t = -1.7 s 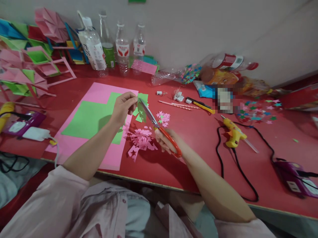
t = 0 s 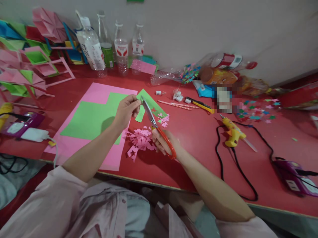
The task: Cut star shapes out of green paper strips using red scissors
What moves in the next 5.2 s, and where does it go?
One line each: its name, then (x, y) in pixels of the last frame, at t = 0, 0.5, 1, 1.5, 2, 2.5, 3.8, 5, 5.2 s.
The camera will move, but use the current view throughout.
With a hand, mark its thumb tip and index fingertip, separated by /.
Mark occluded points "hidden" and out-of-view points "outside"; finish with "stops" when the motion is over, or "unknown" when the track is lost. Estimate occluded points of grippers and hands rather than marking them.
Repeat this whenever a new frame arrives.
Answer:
green paper strip with star cutouts: (153, 105) (153, 106) (149, 105) (141, 100) (140, 102) (139, 101) (139, 104) (141, 107) (143, 108)

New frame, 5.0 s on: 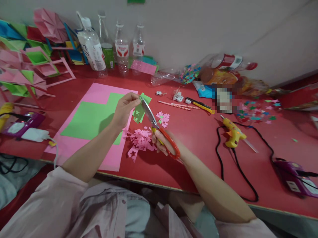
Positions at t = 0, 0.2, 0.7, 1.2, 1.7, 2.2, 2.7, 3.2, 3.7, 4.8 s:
red-handled scissors: (158, 129) (159, 129) (158, 129) (158, 129) (160, 127) (172, 120) (199, 113) (191, 116) (176, 117) (162, 125)
green paper strip with star cutouts: (141, 108) (143, 109) (143, 110) (142, 110) (142, 110) (156, 125) (179, 115) (172, 118) (160, 120) (143, 102)
left hand: (140, 100)/(138, 102) (141, 101)/(139, 103) (141, 102)/(139, 104) (140, 101)/(138, 104) (139, 101)/(137, 104) (155, 115)/(153, 117) (152, 117)/(151, 120) (155, 116)/(156, 117) (159, 118)/(153, 118) (141, 99)/(140, 101)
right hand: (154, 129)/(154, 142) (153, 129)/(154, 141) (152, 128)/(156, 142) (151, 128)/(155, 140) (152, 128)/(158, 140) (157, 126)/(161, 130) (182, 114)/(186, 127) (175, 117)/(179, 128) (166, 119)/(169, 128) (153, 127)/(162, 137)

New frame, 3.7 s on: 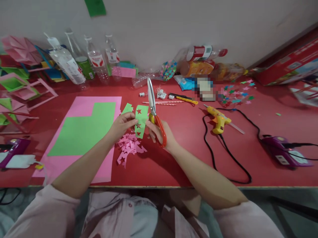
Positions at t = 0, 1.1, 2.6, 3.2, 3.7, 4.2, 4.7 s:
red-handled scissors: (155, 116) (144, 125) stops
green paper strip with star cutouts: (141, 121) (122, 107) (121, 104) (122, 104) stops
left hand: (139, 119)/(135, 121) (119, 104)/(119, 106) (120, 104)/(119, 107) (121, 106)/(120, 108) stops
right hand: (145, 119)/(151, 127) (135, 130)/(147, 137) stops

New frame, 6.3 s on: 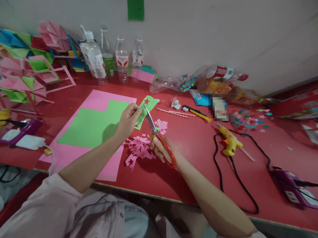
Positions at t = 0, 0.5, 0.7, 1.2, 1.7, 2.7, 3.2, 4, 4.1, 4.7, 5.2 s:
green paper strip with star cutouts: (146, 109) (145, 110) (145, 110) (145, 110) (144, 111) (139, 106) (133, 102) stops
right hand: (152, 136)/(152, 148) (150, 136)/(152, 147) (150, 136)/(153, 148) (149, 137)/(155, 147) (151, 135)/(158, 146) (151, 136)/(159, 146) (151, 136)/(158, 146) (151, 138)/(154, 147) (151, 138)/(155, 148) (151, 135)/(157, 147) (150, 136)/(158, 147)

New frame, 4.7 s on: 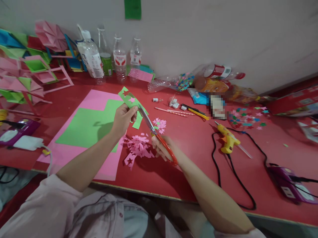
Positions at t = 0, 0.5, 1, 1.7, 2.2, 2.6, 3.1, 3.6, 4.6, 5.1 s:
green paper strip with star cutouts: (131, 100) (131, 100) (130, 100) (131, 103) (133, 104) (136, 107) (136, 108) (135, 108) (133, 99) (137, 96)
left hand: (137, 106)/(135, 112) (136, 107)/(134, 110) (136, 107)/(134, 111) (137, 109)/(135, 118) (137, 109)/(135, 119) (140, 108)/(139, 120) (142, 107)/(140, 120) (142, 107)/(139, 119) (138, 107)/(137, 111) (135, 105)/(133, 110)

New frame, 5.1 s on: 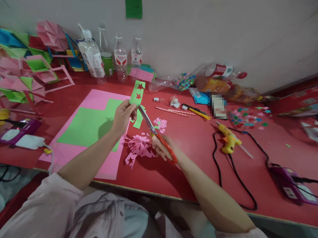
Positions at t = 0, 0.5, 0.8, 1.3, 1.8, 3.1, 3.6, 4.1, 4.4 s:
left hand: (136, 104)/(134, 109) (137, 105)/(135, 111) (137, 105)/(135, 112) (137, 106)/(135, 112) (137, 105)/(134, 111) (139, 106)/(138, 113) stops

